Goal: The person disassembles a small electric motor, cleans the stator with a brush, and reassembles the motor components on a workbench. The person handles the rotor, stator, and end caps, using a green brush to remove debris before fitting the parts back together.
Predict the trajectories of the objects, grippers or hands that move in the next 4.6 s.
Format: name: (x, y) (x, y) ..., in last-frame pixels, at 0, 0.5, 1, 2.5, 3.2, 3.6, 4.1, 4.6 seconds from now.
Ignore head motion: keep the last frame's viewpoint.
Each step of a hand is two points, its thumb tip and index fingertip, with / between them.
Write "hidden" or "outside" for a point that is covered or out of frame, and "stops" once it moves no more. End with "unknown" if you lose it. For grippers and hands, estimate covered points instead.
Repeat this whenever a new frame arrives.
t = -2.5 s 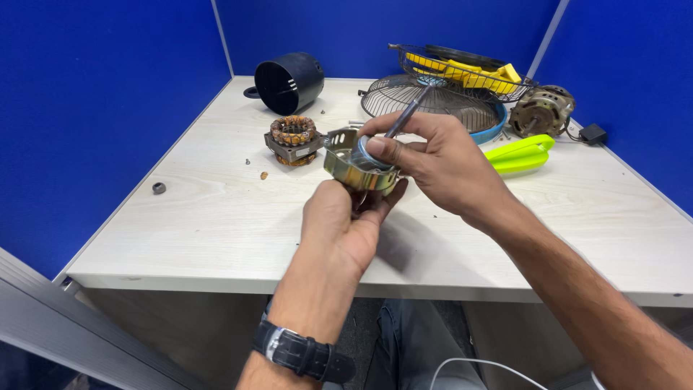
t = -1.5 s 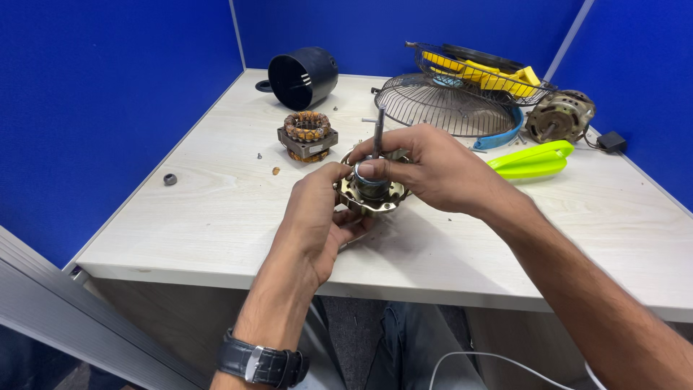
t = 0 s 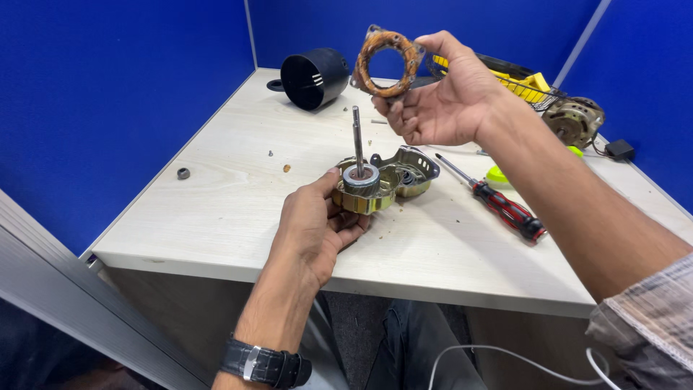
copper-wound motor stator: (387, 64) (378, 69) (367, 134) (371, 156) (454, 88) (407, 205) (405, 209) (411, 193)
metal end cap with rotor and shaft: (363, 187) (368, 183) (360, 182) (362, 192) (306, 157) (308, 154) (304, 149) (306, 148)
left hand: (331, 175)/(356, 185) (336, 169)/(359, 179) (322, 159)/(346, 169) (321, 168)/(349, 177) (286, 91)/(304, 145) (312, 133)/(298, 148) (319, 125)/(273, 135) (290, 179)/(277, 168)
right hand: (421, 38)/(382, 96) (404, 77)/(395, 81) (382, 164)/(378, 128) (390, 183)/(386, 162) (478, 94)/(465, 101) (423, 234)/(425, 195) (407, 242)/(429, 193) (529, 164)/(518, 155)

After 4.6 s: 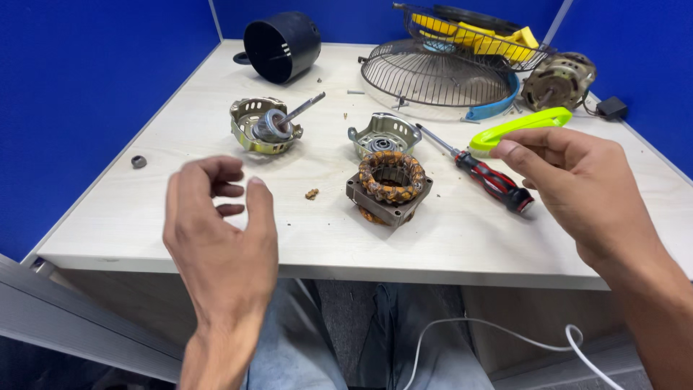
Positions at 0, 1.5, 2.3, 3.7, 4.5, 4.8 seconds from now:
copper-wound motor stator: (390, 187) (367, 170) (352, 185) (336, 184) (340, 179) (327, 167)
green scrub brush: (520, 130) (386, 123) (398, 143) (405, 172) (405, 167) (380, 166)
left hand: (255, 185)/(240, 175) (390, 203)/(340, 149) (350, 213)/(332, 162) (360, 208)/(337, 175) (352, 202)/(338, 187) (326, 177)/(334, 191)
right hand: (510, 149)/(499, 140) (362, 109)/(390, 105) (396, 135)/(416, 146) (386, 177)/(433, 200) (402, 192)/(453, 185) (380, 188)/(423, 193)

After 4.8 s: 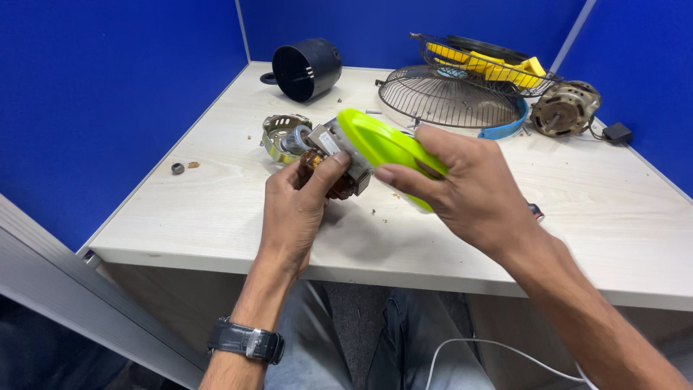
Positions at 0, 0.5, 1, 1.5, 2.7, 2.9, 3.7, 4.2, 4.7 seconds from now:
copper-wound motor stator: (337, 158) (329, 159) (291, 155) (301, 162) (287, 155) (276, 151) (292, 149) (312, 163) (335, 159)
green scrub brush: (390, 154) (408, 171) (421, 168) (357, 160) (361, 168) (425, 147) (402, 167) (390, 184) (435, 179)
left hand: (337, 165)/(342, 181) (317, 156)/(333, 181) (263, 148)/(303, 167) (266, 140)/(310, 170) (247, 141)/(309, 167) (231, 143)/(297, 161) (272, 146)/(303, 146) (322, 170)/(308, 146) (350, 190)/(314, 148)
right hand: (387, 177)/(427, 184) (394, 195)/(435, 192) (416, 182)/(458, 196) (352, 196)/(391, 177) (367, 202)/(397, 184) (418, 170)/(455, 177) (383, 158)/(418, 193) (405, 158)/(382, 179) (434, 142)/(419, 156)

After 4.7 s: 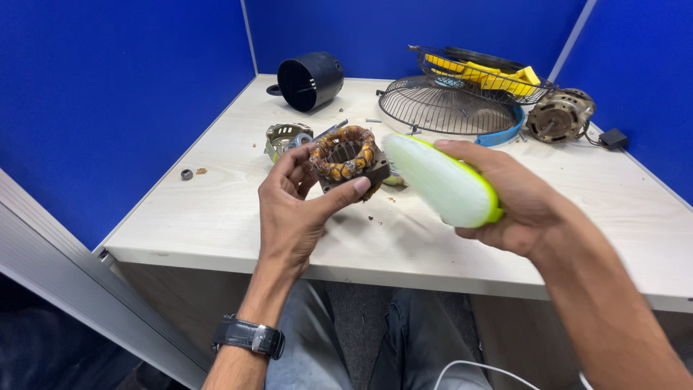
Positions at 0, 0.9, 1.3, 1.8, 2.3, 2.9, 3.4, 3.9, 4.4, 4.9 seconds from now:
copper-wound motor stator: (348, 159) (317, 145) (302, 141) (301, 137) (296, 143) (292, 144) (306, 146) (302, 144) (294, 144) (265, 133)
green scrub brush: (444, 180) (421, 149) (368, 156) (381, 180) (345, 157) (390, 166) (344, 115) (401, 168) (390, 191) (440, 196)
left hand: (361, 189)/(329, 150) (309, 153)/(325, 156) (278, 144)/(323, 144) (302, 144)/(314, 143) (282, 144)/(323, 155) (270, 145)/(313, 156) (312, 146)/(305, 161) (284, 147)/(319, 151) (277, 152)/(308, 148) (292, 141)/(243, 130)
right hand: (443, 144)/(429, 158) (424, 126)/(402, 153) (368, 128)/(347, 156) (382, 136)/(355, 158) (358, 195)/(378, 176) (390, 194)/(412, 176) (351, 143)/(379, 141) (398, 146)/(393, 169) (395, 144)/(378, 190) (434, 213)/(453, 189)

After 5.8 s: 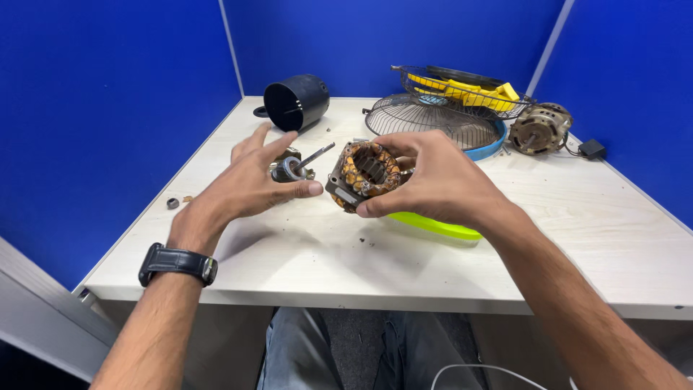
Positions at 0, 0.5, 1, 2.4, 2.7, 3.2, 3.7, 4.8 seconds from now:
copper-wound motor stator: (363, 177) (372, 166) (342, 137) (318, 155) (320, 156) (320, 161) (331, 164) (313, 178)
metal end cap with rotor and shaft: (288, 168) (291, 181) (302, 192) (306, 200) (307, 200) (311, 200) (306, 192) (305, 198)
left hand: (320, 195)/(291, 143) (305, 193)/(288, 182) (307, 191)/(307, 189) (309, 228)/(291, 183) (308, 232)/(298, 170) (288, 214)/(281, 181) (284, 209)/(288, 195) (286, 208)/(292, 199)
right hand: (367, 217)/(371, 154) (373, 196)/(376, 146) (357, 182)/(335, 106) (337, 181)/(311, 134) (337, 173)/(319, 142) (342, 177)/(318, 141) (350, 184)/(332, 143) (314, 195)/(320, 171)

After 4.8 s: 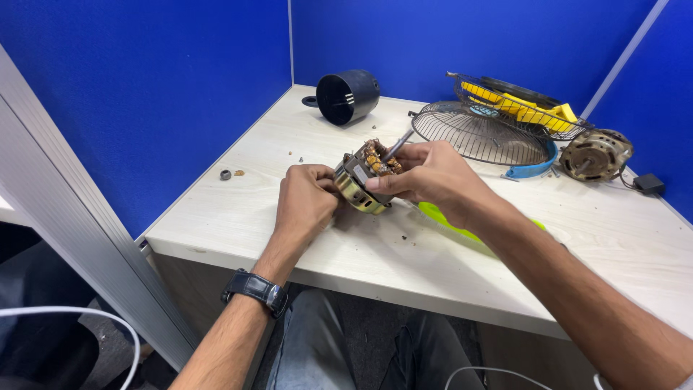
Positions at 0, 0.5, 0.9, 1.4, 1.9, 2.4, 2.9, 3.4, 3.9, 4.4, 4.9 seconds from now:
copper-wound motor stator: (371, 171) (379, 184) (373, 183) (373, 186) (377, 190) (373, 192) (372, 190) (372, 191) (373, 194) (360, 166) (368, 171)
metal end cap with rotor and shaft: (357, 190) (358, 199) (349, 196) (349, 199) (349, 200) (347, 201) (346, 199) (345, 200) (357, 215) (360, 199) (371, 197)
left hand: (337, 197)/(344, 189) (342, 205)/(352, 200) (374, 232)/(358, 189) (368, 235)/(362, 202) (371, 234)/(364, 201) (367, 236)/(362, 202) (370, 235)/(364, 200) (368, 238)/(365, 199) (371, 173)/(367, 187) (351, 155)/(358, 159) (367, 166)/(369, 147)
right hand: (372, 187)/(377, 166) (384, 217)/(373, 165) (381, 211)/(376, 168) (378, 213)/(375, 163) (385, 216)/(376, 170) (383, 224)/(366, 177) (382, 216)/(373, 171) (381, 221)/(376, 170) (373, 226)/(364, 175) (399, 166)/(373, 166) (397, 167)/(377, 173)

